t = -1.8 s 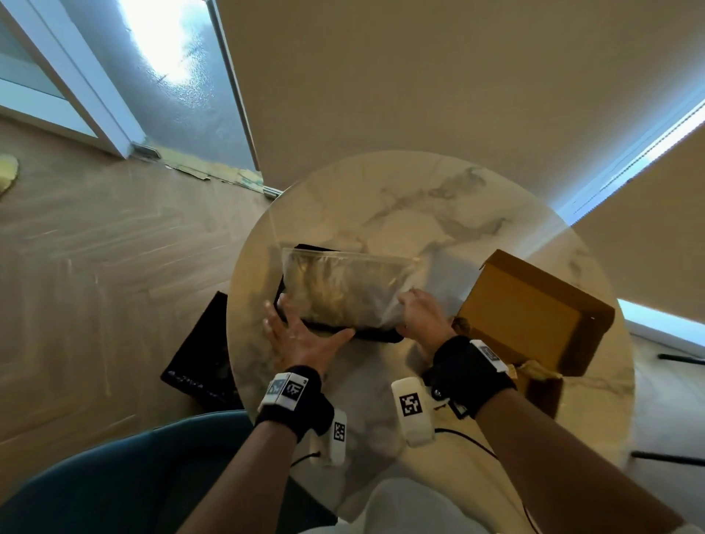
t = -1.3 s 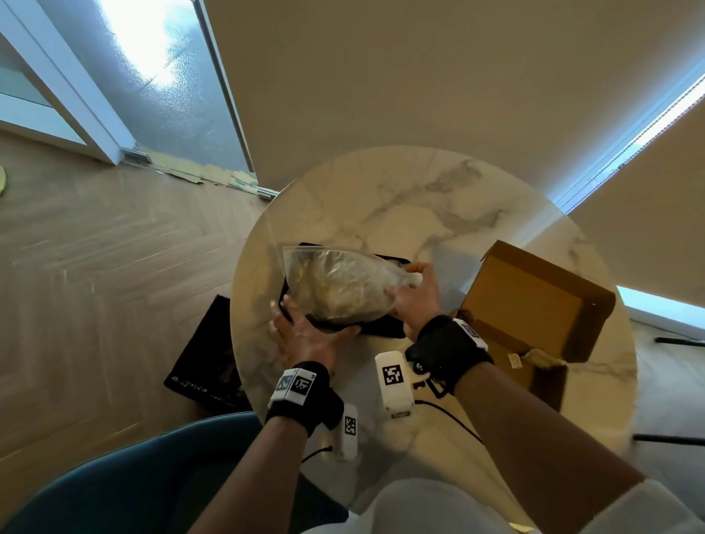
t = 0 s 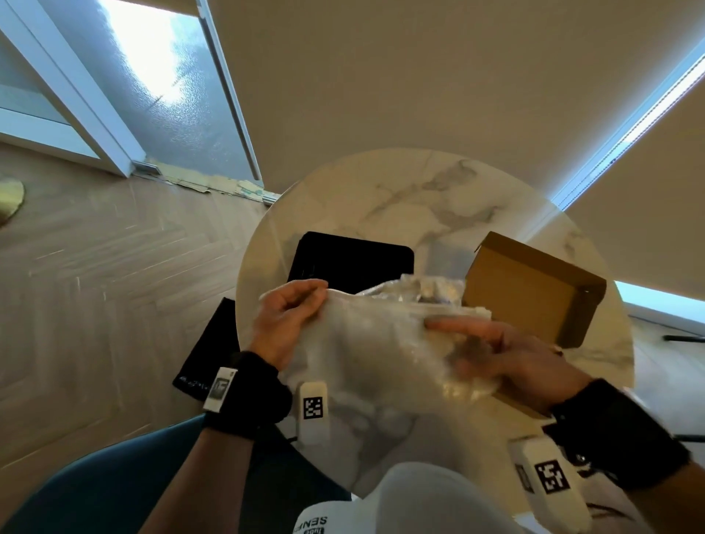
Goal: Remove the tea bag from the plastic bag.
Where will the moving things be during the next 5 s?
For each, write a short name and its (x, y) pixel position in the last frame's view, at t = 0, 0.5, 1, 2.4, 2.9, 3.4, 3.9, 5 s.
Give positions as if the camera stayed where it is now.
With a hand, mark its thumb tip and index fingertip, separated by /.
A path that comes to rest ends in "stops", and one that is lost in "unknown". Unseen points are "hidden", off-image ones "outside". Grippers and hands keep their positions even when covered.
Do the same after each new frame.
clear plastic zip bag: (380, 341) (365, 396) (364, 396) (344, 380) (366, 303) (398, 336) (351, 321) (369, 334)
black plastic tray: (351, 265) (351, 276) (364, 219) stops
left hand: (321, 293)/(327, 285) (299, 338)/(302, 336) (291, 328)/(295, 325) (359, 422)/(365, 414) (379, 318)/(381, 312) (437, 317)/(441, 314) (429, 321)/(436, 318) (397, 310)/(402, 310)
right hand: (459, 368)/(427, 325) (382, 325)/(389, 316) (385, 251)/(385, 248) (351, 355)/(358, 340) (405, 284)/(397, 280) (427, 326)/(423, 331) (429, 324)/(425, 325) (413, 323)/(412, 330)

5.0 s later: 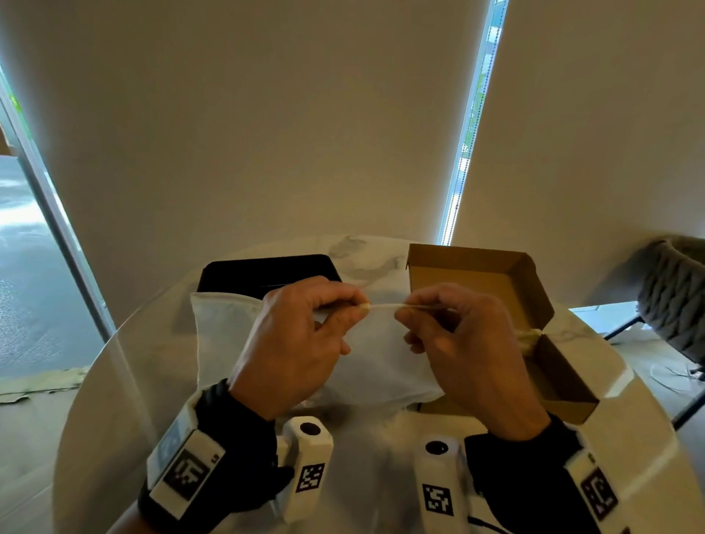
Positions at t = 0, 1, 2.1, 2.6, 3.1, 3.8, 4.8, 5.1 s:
clear plastic zip bag: (336, 358) (326, 368) (276, 401) (262, 406) (270, 412) (300, 415) (291, 400) (312, 388)
left hand: (362, 304)/(369, 302) (329, 317)/(337, 313) (251, 334)/(259, 328) (223, 338)/(230, 331) (236, 358)/(270, 348) (202, 410)/(257, 354) (187, 376)/(237, 329) (184, 377)/(230, 328)
right hand: (392, 312)/(397, 311) (329, 339)/(324, 306) (292, 342)/(293, 320) (278, 340)/(277, 322) (296, 350)/(280, 346) (325, 492)/(293, 431) (304, 306)/(317, 303) (316, 344)/(321, 342)

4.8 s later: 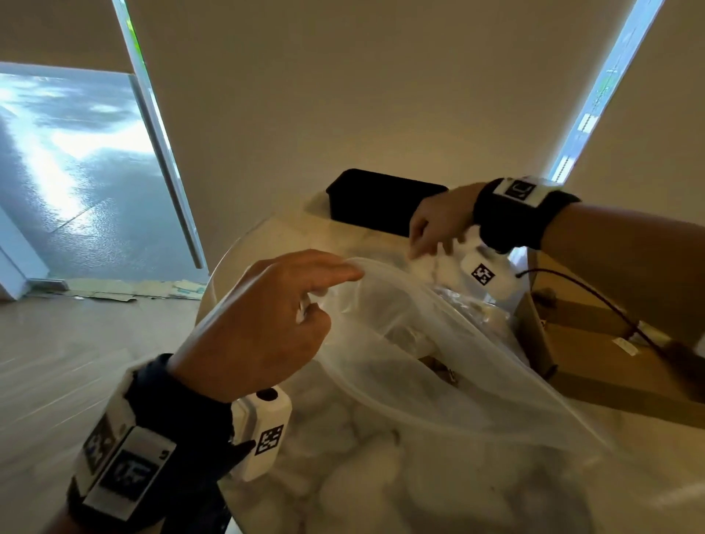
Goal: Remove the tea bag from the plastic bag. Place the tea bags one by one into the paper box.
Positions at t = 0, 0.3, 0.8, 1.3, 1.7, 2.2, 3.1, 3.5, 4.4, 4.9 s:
clear plastic zip bag: (424, 352) (424, 341) (408, 295) (406, 277) (423, 251) (434, 277) (436, 316) (425, 309) (409, 315) (447, 334)
bunch of brown tea bags: hidden hidden hidden hidden hidden hidden (432, 340) (428, 338) (445, 351) (551, 272)
left hand: (322, 310)/(369, 270) (319, 310)/(366, 268) (302, 300)/(352, 273) (323, 316)/(391, 271) (343, 332)/(417, 292) (358, 337)/(429, 284) (363, 347)/(412, 277) (396, 355)/(456, 265) (404, 370)/(439, 254) (424, 340)/(444, 291)
right hand: (407, 255)/(419, 254) (417, 296)/(419, 294) (421, 244)/(427, 250) (422, 185)/(421, 193) (469, 127)/(457, 135) (458, 176)/(456, 174) (610, 435)/(597, 412) (426, 396)/(405, 346) (455, 365)/(427, 331) (564, 289)/(549, 256)

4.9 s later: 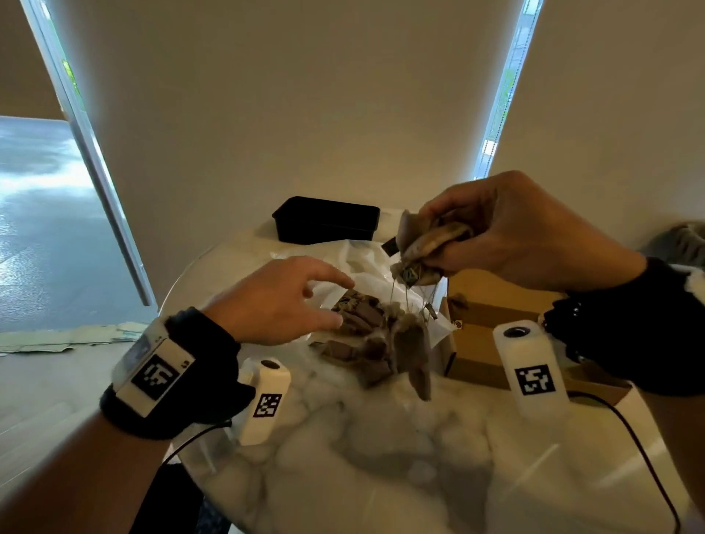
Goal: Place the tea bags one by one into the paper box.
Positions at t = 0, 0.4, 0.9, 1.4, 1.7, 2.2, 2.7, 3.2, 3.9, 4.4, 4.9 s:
clear plastic zip bag: (363, 308) (382, 307) stops
bunch of brown tea bags: (421, 251) (430, 176) (417, 125) (422, 115) (416, 166) (400, 241) (394, 231) (337, 250) (318, 245) (393, 256) (360, 237)
brown tea bag with string: hidden hidden hidden hidden hidden hidden hidden (445, 221) (478, 192) (433, 215) (394, 195)
left hand: (349, 316)/(361, 279) (374, 228)/(407, 240) (358, 228)/(420, 235) (388, 228)/(433, 238) (371, 216)/(416, 222) (393, 200)/(427, 207) (421, 199)/(439, 215) (363, 245)/(376, 233) (333, 219)/(342, 221) (423, 228)/(426, 229) (375, 203)/(382, 216)
right hand: (422, 258)/(409, 237) (437, 191)/(422, 154) (418, 135)/(406, 98) (423, 128)/(415, 88) (417, 173)/(409, 141) (404, 234)/(390, 217) (378, 281)/(372, 259) (436, 198)/(434, 209) (487, 183)/(482, 185) (439, 212)/(435, 200) (455, 215)/(450, 237)

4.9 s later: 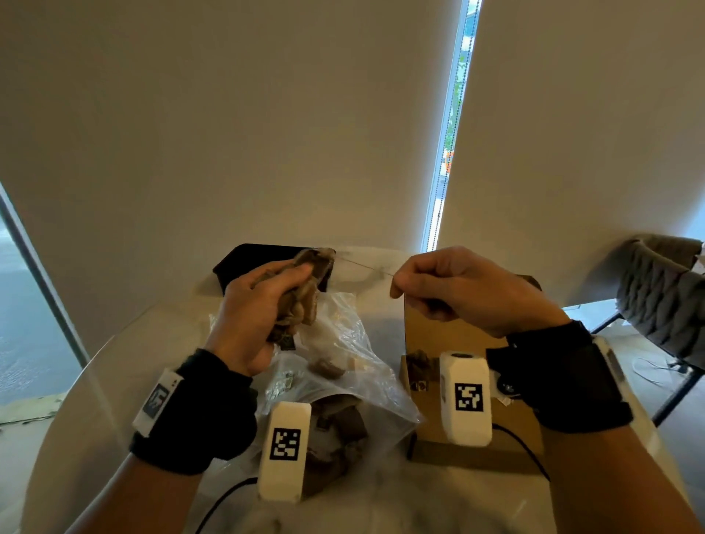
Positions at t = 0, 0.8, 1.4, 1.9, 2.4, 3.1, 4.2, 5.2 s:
bunch of brown tea bags: (295, 303) (311, 337) (307, 333) (292, 324) (275, 313) (262, 311) (283, 341) (291, 328)
brown tea bag with string: (317, 264) (335, 297) (421, 361) (416, 368) stops
brown tea bag with string: hidden hidden (319, 368) (315, 374) (360, 353) (413, 283) (341, 278) (319, 268)
left hand: (307, 265)/(316, 279) (337, 297)/(341, 305) (326, 296)/(327, 306) (309, 283)/(316, 299) (288, 275)/(286, 279) (278, 285)/(273, 274) (302, 317)/(331, 293) (313, 315)/(321, 282)
right hand: (395, 277)/(391, 303) (350, 292)/(346, 293) (422, 357)/(421, 352) (374, 344)/(392, 335) (340, 333)/(337, 344) (422, 232)/(403, 246) (370, 232)/(357, 219) (359, 276)/(350, 273)

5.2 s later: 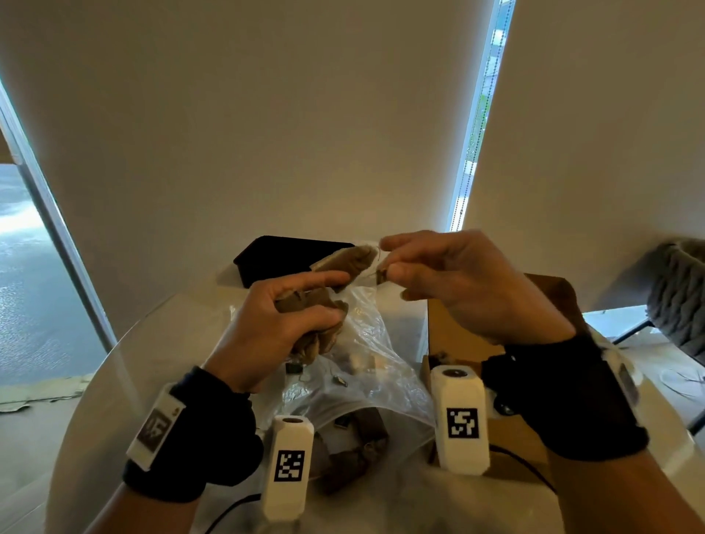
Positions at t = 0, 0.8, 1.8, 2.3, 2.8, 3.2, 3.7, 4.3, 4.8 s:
clear plastic zip bag: (352, 385) (352, 385) (352, 385) (352, 385) (352, 385) (330, 396) (260, 367) (240, 363) (240, 363)
brown cardboard box: (507, 369) (507, 369) (507, 369) (507, 370) (524, 378) stops
bunch of brown tea bags: (314, 323) (335, 335) (333, 336) (328, 335) (321, 334) (307, 330) (294, 328) (355, 328) (346, 363)
brown tea bag with string: (345, 262) (440, 385) (443, 410) (449, 396) stops
brown tea bag with string: hidden hidden hidden hidden hidden hidden hidden (387, 331) (397, 316)
left hand: (337, 310)/(346, 276) (352, 306)/(358, 309) (353, 312)/(355, 310) (349, 311)/(353, 310) (342, 304)/(345, 310) (329, 300)/(327, 307) (316, 300)/(316, 295) (369, 283)/(380, 296) (368, 357)/(400, 323)
right hand: (387, 271)/(379, 268) (458, 372)/(454, 371) (476, 413)/(440, 403) (491, 472)/(488, 451) (444, 401)/(440, 397) (331, 381)/(329, 334) (315, 329)/(301, 329) (391, 312)/(387, 305) (415, 313)/(411, 309)

